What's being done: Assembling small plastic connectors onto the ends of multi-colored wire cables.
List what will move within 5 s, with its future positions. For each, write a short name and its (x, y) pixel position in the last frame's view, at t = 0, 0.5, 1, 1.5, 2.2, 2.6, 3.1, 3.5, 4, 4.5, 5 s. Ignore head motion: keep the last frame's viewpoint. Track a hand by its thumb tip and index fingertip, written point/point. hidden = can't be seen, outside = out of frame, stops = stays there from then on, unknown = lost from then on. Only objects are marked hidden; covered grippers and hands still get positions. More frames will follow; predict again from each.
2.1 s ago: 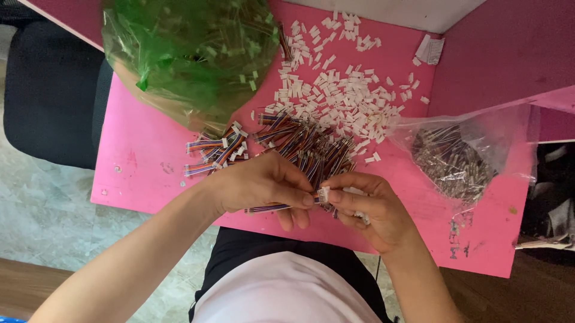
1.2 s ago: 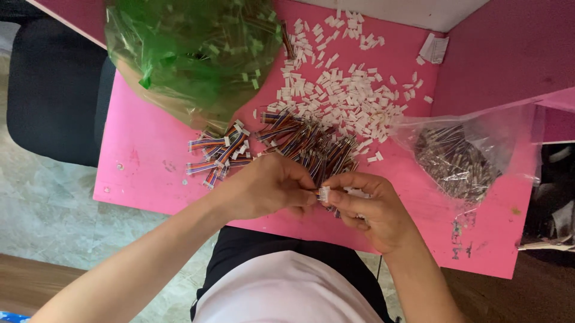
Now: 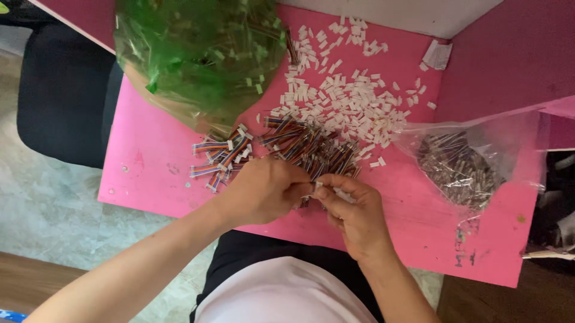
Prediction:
multi-colored ribbon cable: (305, 185) (325, 167) (314, 159) (254, 136) (249, 133) stops
multi-colored ribbon cable: hidden hidden hidden hidden (314, 171) (307, 178) (305, 202) (325, 191) (318, 189) (289, 204) (289, 202)
handful of white plastic connectors: (346, 196) (353, 199) (341, 200) (339, 209) (336, 221) (343, 215) (353, 207) (357, 205) (364, 215) stops
small white plastic connector: (318, 185) (333, 168) (321, 164) (295, 143) (259, 114) stops
left hand: (306, 191)/(298, 192) (321, 184)/(317, 176) (306, 176)/(311, 159) (258, 150)/(265, 146) (312, 191)/(307, 195) (310, 165)/(324, 166) (325, 183)/(331, 194) (323, 195)/(333, 204) (319, 187)/(329, 193) (317, 198)/(315, 212) (315, 196)/(315, 208)
right hand: (320, 191)/(318, 185) (336, 177)/(334, 168) (324, 175)/(320, 168) (328, 172)/(327, 177) (317, 195)/(314, 204) (310, 208)/(304, 203) (340, 171)/(324, 175) (350, 176)/(339, 174) (344, 200)/(329, 188) stops

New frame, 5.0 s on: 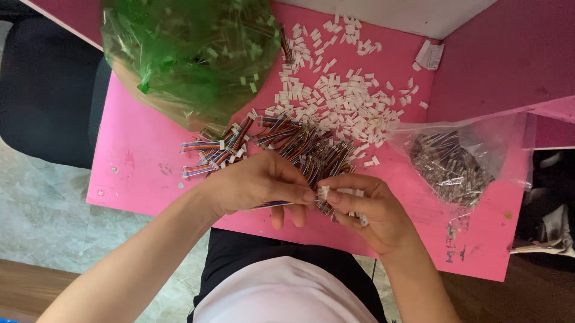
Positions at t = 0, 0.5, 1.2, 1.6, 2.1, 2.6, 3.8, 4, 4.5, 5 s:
multi-colored ribbon cable: (283, 203) (311, 194) (307, 190) (301, 194) (303, 183) (313, 175) (245, 135) stops
multi-colored ribbon cable: hidden hidden hidden hidden hidden hidden hidden (309, 170) (307, 213) (313, 190)
handful of white plastic connectors: (359, 216) (359, 206) (351, 192) (346, 190) (341, 192) (348, 204) (334, 219) (332, 221) (352, 210) (358, 200)
small white plastic connector: (324, 192) (323, 194) (320, 189) (316, 187) (314, 183) (322, 175) (266, 133) stops
left hand: (309, 197)/(309, 209) (312, 200)/(311, 205) (300, 194)/(298, 206) (304, 192)/(305, 204) (300, 191)/(298, 196) (307, 180)/(305, 174) (295, 186)/(285, 184) (309, 187)/(304, 187) (325, 201)/(327, 211) (316, 193)/(322, 202)
right hand: (335, 197)/(324, 186) (334, 198)/(327, 189) (327, 193)/(323, 182) (322, 191)/(318, 181) (316, 189)/(315, 180) (328, 181)/(323, 172) (315, 193)/(320, 207) (311, 197)/(305, 199) (330, 180)/(319, 182) (354, 179)/(343, 178)

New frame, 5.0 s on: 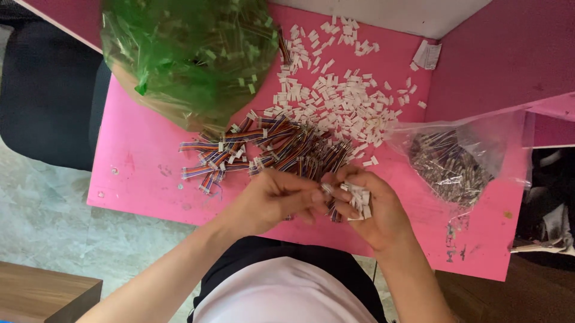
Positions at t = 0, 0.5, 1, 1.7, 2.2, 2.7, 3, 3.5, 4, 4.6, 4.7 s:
multi-colored ribbon cable: (313, 190) (319, 197) (319, 205) (283, 209) (309, 192) (294, 199) (309, 188) (304, 188) (307, 183) (226, 146) hidden
handful of white plastic connectors: (358, 200) (350, 214) (361, 217) (362, 219) (352, 195) (354, 204) (357, 200) (347, 193) (347, 191) hidden hidden
small white plastic connector: hidden (333, 195) (332, 197) (328, 197) (321, 190) (322, 192) (327, 186) (317, 190) (319, 184) hidden hidden
left hand: (315, 193)/(322, 202) (321, 201)/(329, 205) (321, 207)/(324, 214) (312, 204)/(315, 212) (315, 199)/(305, 207) (308, 184)/(306, 204) (316, 195)/(315, 196) (301, 194)/(304, 197) (305, 198)/(300, 202) (256, 160)/(250, 138) (275, 177)/(273, 166)
right hand: (354, 178)/(343, 178) (336, 185)/(330, 188) (343, 197)/(328, 191) (342, 199)/(330, 193) (322, 198)/(320, 189) (331, 195)/(325, 186) (335, 189)/(329, 180) (320, 194)/(318, 185) (324, 189)/(320, 183) (298, 199)/(311, 205) (298, 199)/(306, 201)

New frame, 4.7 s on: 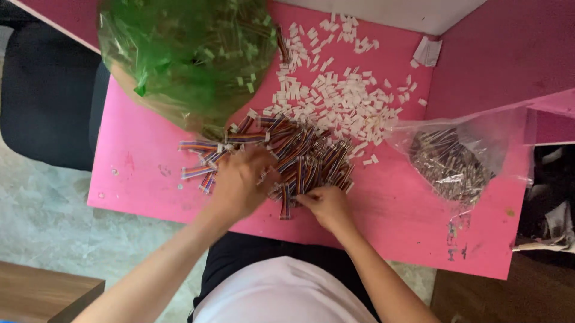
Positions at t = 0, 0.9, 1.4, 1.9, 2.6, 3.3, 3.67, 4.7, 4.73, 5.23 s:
multi-colored ribbon cable: (301, 179) (303, 206) (320, 194) (315, 192) (288, 210) (310, 194) (308, 188) (288, 190) (275, 182) hidden
handful of white plastic connectors: hidden hidden (361, 207) (350, 216) (362, 211) (360, 202) (354, 194) (331, 194) (330, 192) hidden
small white plastic connector: hidden hidden (335, 190) (331, 189) (329, 199) (326, 195) (322, 190) (301, 191) (293, 184) hidden
left hand: (275, 176)/(273, 165) (327, 188)/(331, 197) (324, 199)/(331, 204) (318, 197)/(326, 203) (315, 205)/(313, 215) (310, 202)/(309, 204) (309, 200)/(307, 200) (283, 200)/(289, 197) (272, 190)/(279, 185) (271, 247)/(284, 238)
right hand: (298, 198)/(307, 200) (339, 174)/(329, 179) (346, 188)/(338, 180) (336, 192)/(335, 186) (340, 199)/(328, 193) (336, 200)/(329, 190) (327, 195)/(325, 186) (302, 195)/(302, 190) (302, 197)/(303, 197) (287, 209)/(293, 210)

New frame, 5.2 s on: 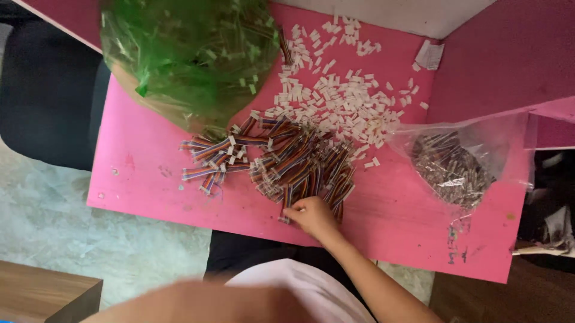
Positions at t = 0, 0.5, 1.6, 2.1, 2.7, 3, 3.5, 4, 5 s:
multi-colored ribbon cable: (287, 205) (298, 200) (298, 212) (314, 191) (317, 193) (315, 207) (316, 204) (313, 192) (302, 192)
handful of white plastic connectors: hidden hidden (352, 213) (357, 208) (349, 223) (363, 223) (365, 226) (350, 198) (342, 199)
small white plastic connector: hidden hidden hidden hidden (328, 191) (329, 199) (327, 203) (324, 192) (314, 195)
right hand: (285, 213)/(291, 214) (297, 207)/(300, 213) (332, 183)/(318, 184) (347, 183)/(322, 169) (335, 195)/(319, 187) (338, 204)/(326, 195) (342, 208)/(327, 193) (324, 202)/(321, 191) (315, 201)/(315, 191)

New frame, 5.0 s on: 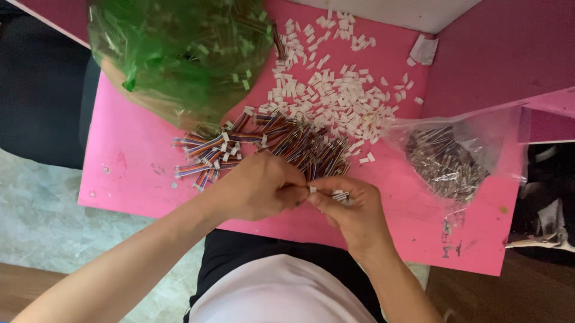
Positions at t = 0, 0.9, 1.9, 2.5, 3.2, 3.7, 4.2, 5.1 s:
multi-colored ribbon cable: (299, 188) (282, 178) hidden hidden hidden hidden hidden hidden
multi-colored ribbon cable: hidden hidden (299, 189) (297, 187) (313, 185) (294, 206) (314, 199) (310, 216)
handful of white plastic connectors: (341, 195) (341, 190) (325, 219) (336, 216) (351, 213) (349, 203) (349, 214) (362, 223)
small white plastic connector: (313, 190) (299, 180) hidden hidden hidden hidden hidden hidden
small white plastic connector: hidden hidden hidden hidden hidden hidden (328, 196) (326, 209)
left hand: (300, 194)/(299, 193) (277, 177)/(277, 173) (300, 184)/(297, 194) (303, 178)/(314, 179) (321, 188)/(328, 189) (312, 185)/(323, 190) (318, 204)/(325, 211) (316, 220)/(320, 225)
right hand: (313, 197)/(313, 187) (322, 189)/(317, 183) (307, 194)/(301, 200) (300, 213)/(297, 221) (333, 177)/(324, 177) (352, 180)/(320, 166) (338, 187)/(326, 182) (339, 210)/(327, 204)

